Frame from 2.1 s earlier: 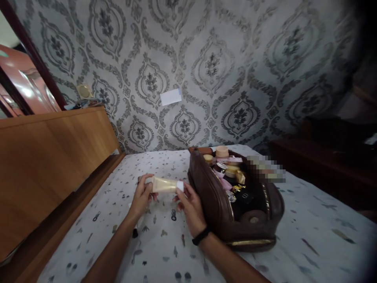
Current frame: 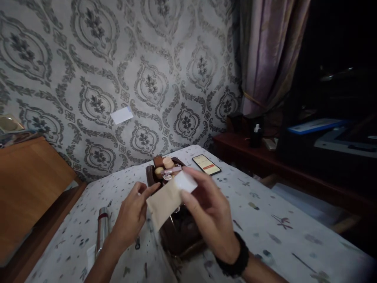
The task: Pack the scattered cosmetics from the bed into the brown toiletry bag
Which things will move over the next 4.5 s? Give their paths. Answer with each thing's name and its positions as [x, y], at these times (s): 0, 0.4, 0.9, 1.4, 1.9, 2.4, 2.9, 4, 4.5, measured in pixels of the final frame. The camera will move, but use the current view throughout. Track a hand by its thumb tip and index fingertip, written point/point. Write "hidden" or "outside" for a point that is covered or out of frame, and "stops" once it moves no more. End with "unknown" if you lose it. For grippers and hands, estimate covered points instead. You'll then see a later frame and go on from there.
beige tube with white cap: [170, 198] [185, 172] [165, 176] [162, 184] [157, 173] [156, 177] hidden [164, 181] [164, 181]
left hand: [149, 200]/[158, 188] [146, 198]/[155, 187] [149, 199]/[156, 186] [151, 200]/[155, 186] [150, 200]/[154, 186] [151, 200]/[151, 185] [154, 202]/[152, 187] [154, 199]/[153, 184] [159, 200]/[157, 184]
right hand: [181, 191]/[180, 171] [190, 170]/[191, 153] [166, 172]/[162, 158] [161, 185]/[157, 176] [157, 170]/[154, 164] [158, 179]/[155, 177] [161, 178]/[156, 180] [181, 163]/[177, 170] [177, 166]/[174, 169]

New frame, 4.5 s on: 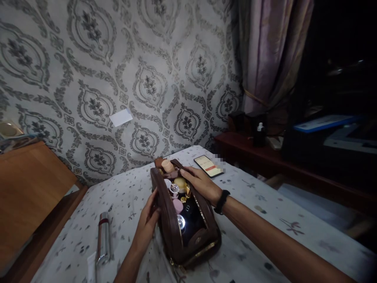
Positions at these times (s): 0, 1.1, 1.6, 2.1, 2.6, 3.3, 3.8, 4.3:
silver bottle with red band: [104, 237] [104, 237] [104, 237] [104, 237] [105, 232] [123, 242] [128, 251] [124, 262]
slim white tube with black cap: [91, 269] [91, 269] [91, 269] [91, 269] [91, 269] [91, 269] [85, 276] [106, 255]
left hand: [160, 205]/[158, 187] [144, 219]/[147, 208] outside [105, 262]/[119, 248] [106, 232]/[99, 230] [115, 250]/[124, 234] [88, 268]/[85, 272] [103, 257]/[100, 249]
right hand: [178, 169]/[175, 172] [185, 236]/[170, 235] outside [116, 262]/[119, 277] [124, 254]/[125, 267] [120, 250]/[120, 241] [123, 258]/[131, 238] [127, 267]/[126, 265]

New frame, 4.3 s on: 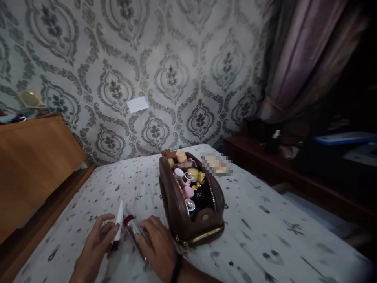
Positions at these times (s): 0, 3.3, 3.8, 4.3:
silver bottle with red band: [134, 232] [148, 236] stops
slim white tube with black cap: [119, 223] hidden hidden [205, 194]
left hand: [119, 223]/[114, 218] [158, 209]/[162, 194] [184, 202]/[195, 187] [199, 200]/[208, 188]

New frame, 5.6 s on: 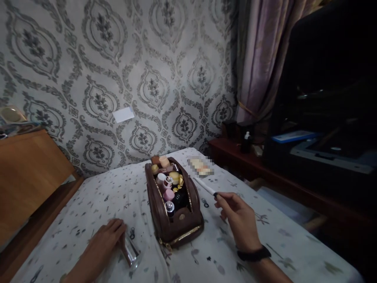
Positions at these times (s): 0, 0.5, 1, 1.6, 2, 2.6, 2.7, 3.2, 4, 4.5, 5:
silver bottle with red band: [128, 247] [122, 198] [172, 187] [164, 165] [157, 156] [179, 162] [181, 164] [174, 172] [164, 159] [173, 176] [166, 185]
slim white tube with black cap: [204, 186] [204, 201] [202, 174] [213, 178] [207, 200] hidden hidden hidden hidden hidden hidden
left hand: [115, 237]/[128, 231] [133, 201]/[133, 185] [156, 176]/[171, 165] [165, 172]/[166, 169] [160, 161]/[156, 152] [173, 167]/[176, 163] [169, 175]/[174, 175] [167, 180]/[171, 187] [164, 160]/[163, 156] [166, 177]/[172, 167] [160, 178]/[174, 178]
right hand: [215, 194]/[216, 196] [212, 205]/[214, 208] [213, 181]/[214, 185] [223, 180]/[220, 181] [219, 206]/[218, 209] [186, 176]/[186, 170] [187, 177]/[188, 173] [183, 182]/[181, 178] [175, 177]/[175, 169] [175, 179]/[165, 169] [175, 180]/[166, 180]

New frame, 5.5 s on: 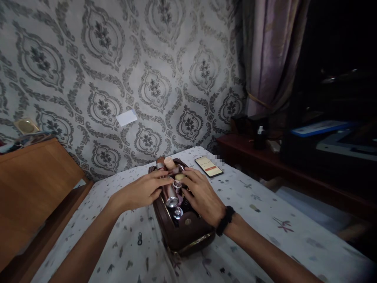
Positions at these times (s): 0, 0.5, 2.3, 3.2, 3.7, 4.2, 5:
silver bottle with red band: [169, 193] [173, 200] [172, 195] [172, 199] stops
peach round-capped cosmetic container: [169, 164] [169, 164] [169, 164] [170, 160] [173, 163] [174, 162] [175, 170]
left hand: [160, 188]/[177, 181] [159, 184]/[159, 169] unknown
right hand: [185, 187]/[177, 183] [186, 186]/[185, 171] [182, 197]/[178, 188] [172, 165]/[167, 161] [174, 167]/[171, 163] [173, 167]/[172, 164] [175, 174]/[173, 171]

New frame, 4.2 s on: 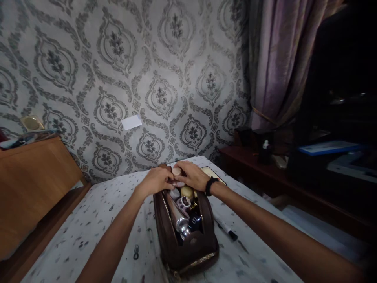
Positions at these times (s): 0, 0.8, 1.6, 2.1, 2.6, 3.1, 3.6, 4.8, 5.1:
silver bottle with red band: [176, 213] [176, 213] [176, 213] [173, 216] [174, 204] [177, 210] stops
slim white tube with black cap: [224, 226] [224, 226] [224, 226] hidden hidden hidden [217, 216] [172, 191] [167, 188]
peach round-capped cosmetic container: [177, 171] [178, 180] stops
left hand: [171, 186]/[172, 186] [165, 173]/[171, 173] unknown
right hand: [176, 177]/[175, 173] [178, 184]/[176, 180] [171, 202]/[167, 194] [176, 231]/[169, 217] [179, 220]/[171, 210] [196, 213]/[188, 201] [225, 223]/[219, 214] [179, 195]/[179, 192] [175, 191]/[178, 193]

